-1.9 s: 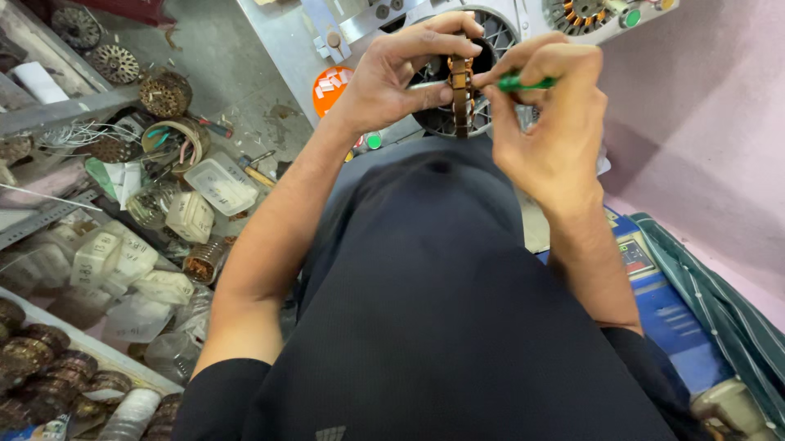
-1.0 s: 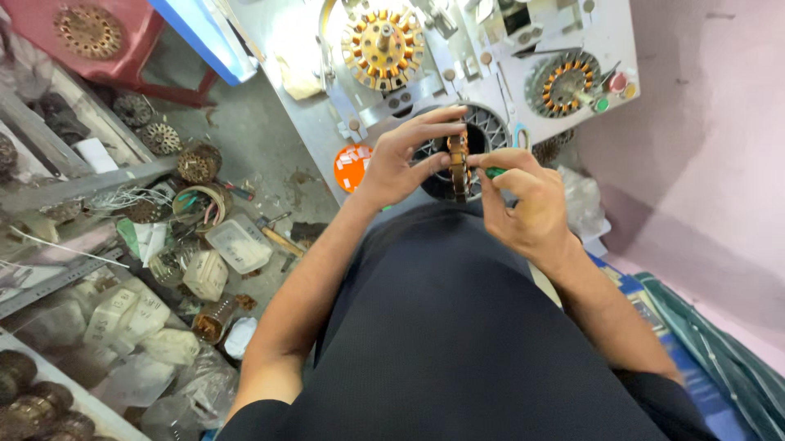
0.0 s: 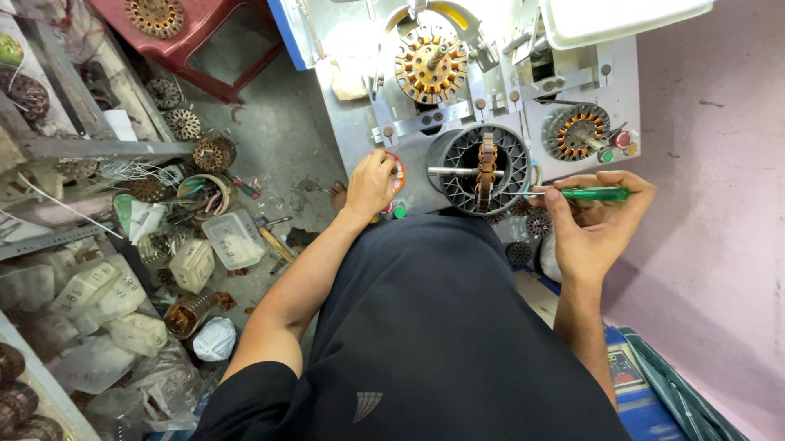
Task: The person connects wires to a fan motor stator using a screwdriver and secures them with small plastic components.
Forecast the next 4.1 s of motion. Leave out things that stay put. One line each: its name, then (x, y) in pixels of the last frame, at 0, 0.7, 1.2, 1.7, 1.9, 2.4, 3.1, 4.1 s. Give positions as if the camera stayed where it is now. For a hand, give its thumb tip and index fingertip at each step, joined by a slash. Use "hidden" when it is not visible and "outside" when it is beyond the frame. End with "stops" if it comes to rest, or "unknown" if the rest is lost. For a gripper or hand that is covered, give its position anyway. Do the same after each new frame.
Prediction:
copper-wound fan stator with shaft: (486, 169) (486, 169) (486, 169) (486, 169) (486, 169) (496, 171) (494, 178) (498, 183)
green-handled screwdriver: (573, 194) (512, 225) (519, 222) (526, 219) (521, 214) (538, 207) (530, 202) (547, 171)
small white plastic insert: hidden (393, 171) (467, 199) (488, 201) (489, 205) (511, 181) (504, 176) hidden
left hand: (392, 175)/(393, 168) (397, 178)/(396, 163) (460, 202)/(458, 187) (479, 201)/(478, 191) (482, 203)/(484, 194) (484, 177)/(505, 140) (489, 184)/(506, 157) (492, 191)/(510, 159)
right hand: (552, 187)/(602, 180) (487, 204)/(474, 191) (473, 212)/(477, 198) (491, 204)/(500, 195) (496, 203)/(502, 196) (515, 188)/(525, 181) (507, 183)/(513, 172) (509, 188)/(519, 173)

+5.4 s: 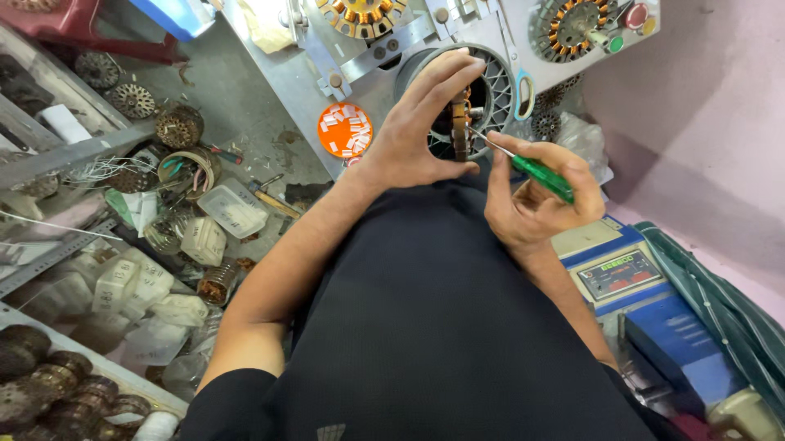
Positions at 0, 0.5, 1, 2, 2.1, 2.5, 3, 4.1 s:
copper-wound fan stator with shaft: (461, 120) (466, 124) (466, 123) (461, 104) (461, 104) (461, 104) (461, 104) (465, 118)
green-handled screwdriver: (524, 164) (517, 139) (551, 108) (576, 119) (555, 126) (511, 170) (505, 174) (507, 146)
small white plastic insert: hidden hidden hidden hidden hidden (364, 129) (460, 160) (475, 116)
left hand: (473, 164)/(476, 67) (461, 131)/(479, 93) (458, 119)/(478, 90) (323, 134)/(317, 127) (322, 133)/(317, 126) (354, 134)/(352, 128) (448, 157)/(448, 151) (459, 129)/(472, 90)
right hand: (496, 153)/(569, 163) (495, 137)/(541, 145) (517, 109)/(582, 95) (548, 115)/(626, 98) (528, 122)/(598, 106) (484, 152)/(481, 135) (470, 152)/(475, 147) (481, 122)/(484, 115)

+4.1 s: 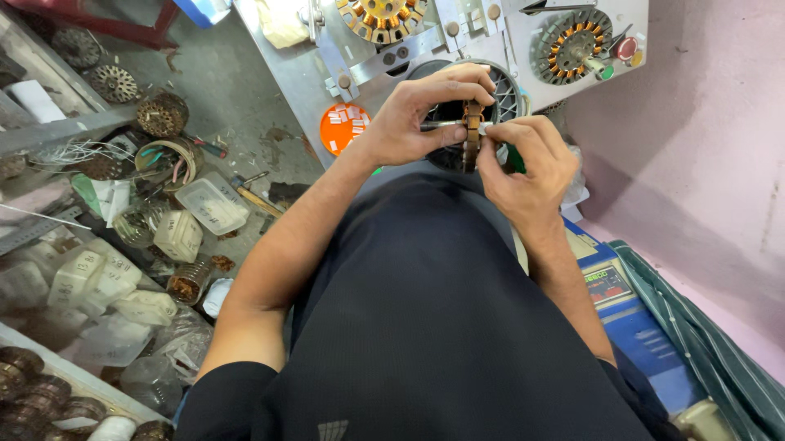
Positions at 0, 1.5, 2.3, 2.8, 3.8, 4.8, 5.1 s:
green-handled screwdriver: (514, 159) (526, 115) (565, 141) (518, 182) (541, 106) (538, 112) (528, 111)
left hand: (469, 139)/(483, 103) (462, 131)/(488, 91) (478, 159)/(493, 73) (463, 140)/(486, 102) (465, 125)/(485, 98) (464, 118)/(487, 82) (467, 120)/(488, 86)
right hand: (489, 134)/(494, 128) (489, 128)/(498, 112) (577, 130)/(611, 127) (502, 163)/(545, 196) (514, 109)/(570, 93) (520, 113)/(579, 85) (518, 112)/(562, 83)

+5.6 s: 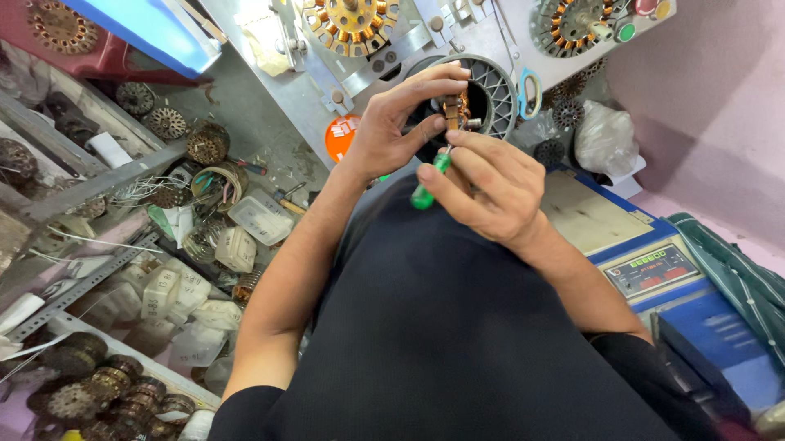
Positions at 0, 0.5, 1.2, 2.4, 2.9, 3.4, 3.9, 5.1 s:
copper-wound fan stator with shaft: (456, 113) (450, 126) (458, 129) (460, 122) (452, 133) (445, 136) (446, 146) (449, 140)
green-handled screwdriver: (438, 168) (543, 112) (531, 96) (453, 180) (512, 117) (495, 116) (448, 107) (507, 142)
left hand: (447, 120)/(460, 85) (452, 128)/(470, 74) (454, 133)/(468, 98) (457, 132)/(469, 96) (455, 133)/(469, 97) (452, 136)/(467, 100) (455, 135)/(465, 92) (453, 137)/(464, 99)
right hand: (440, 165)/(431, 167) (515, 112)/(598, 84) (512, 101)/(575, 58) (448, 168)/(437, 174) (488, 115)/(529, 86) (478, 116)/(504, 83) (458, 114)/(437, 75) (495, 136)/(535, 107)

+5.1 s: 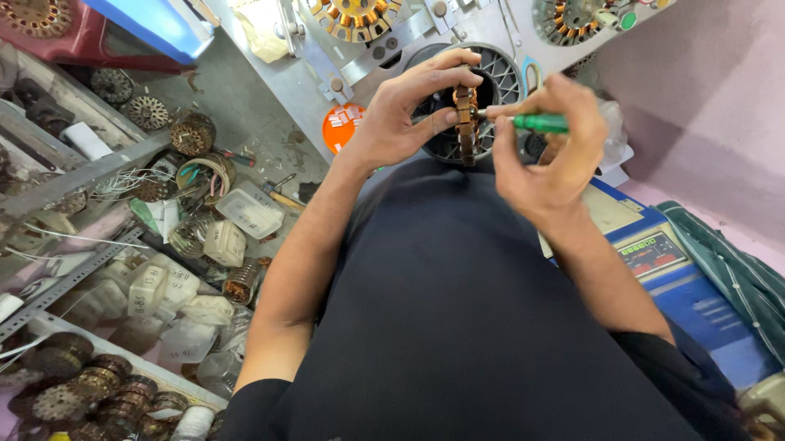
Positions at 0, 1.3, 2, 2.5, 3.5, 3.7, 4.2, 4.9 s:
copper-wound fan stator with shaft: (465, 119) (474, 116) (474, 117) (453, 107) stops
green-handled screwdriver: (522, 121) (528, 93) (509, 78) (541, 86) (508, 153) (501, 169) (504, 179) (525, 145)
small white plastic insert: hidden hidden hidden hidden (417, 177) (443, 174) (456, 165) (486, 112)
left hand: (462, 118)/(474, 78) (450, 125)/(475, 75) (463, 111)/(480, 74) (339, 140)/(331, 134) (407, 186)/(399, 176) (428, 190)/(422, 179) (444, 171)/(442, 158) (443, 112)/(433, 73)
right hand: (507, 115)/(557, 81) (490, 107)/(492, 96) (484, 111)/(495, 97) (527, 84)/(540, 41) (451, 178)/(444, 155) (451, 169)/(452, 160) (467, 162)/(470, 156) (494, 113)/(498, 106)

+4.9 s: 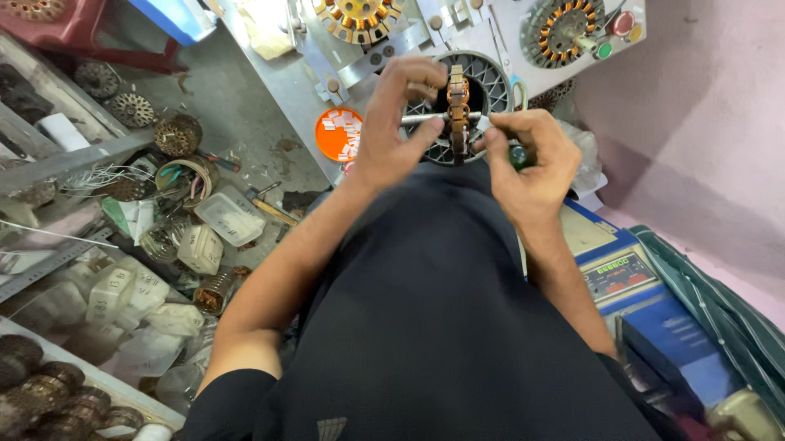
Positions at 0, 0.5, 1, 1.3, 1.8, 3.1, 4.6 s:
green-handled screwdriver: (516, 156) (508, 152) (494, 161) (488, 159) (486, 158) (515, 114) (487, 180)
small white plastic insert: (483, 124) (474, 124) (468, 127) (464, 127) (463, 125) hidden hidden
left hand: (445, 120)/(438, 83) (456, 130)/(464, 94) (453, 126)/(464, 95) (451, 127)/(460, 96) (450, 124)/(460, 93) (450, 130)/(463, 91) (453, 129)/(477, 83)
right hand: (490, 125)/(495, 119) (478, 128)/(485, 119) (472, 133)/(476, 125) (471, 131)/(470, 123) (468, 131)/(469, 121) (475, 120)/(482, 98) (469, 163)/(507, 195)

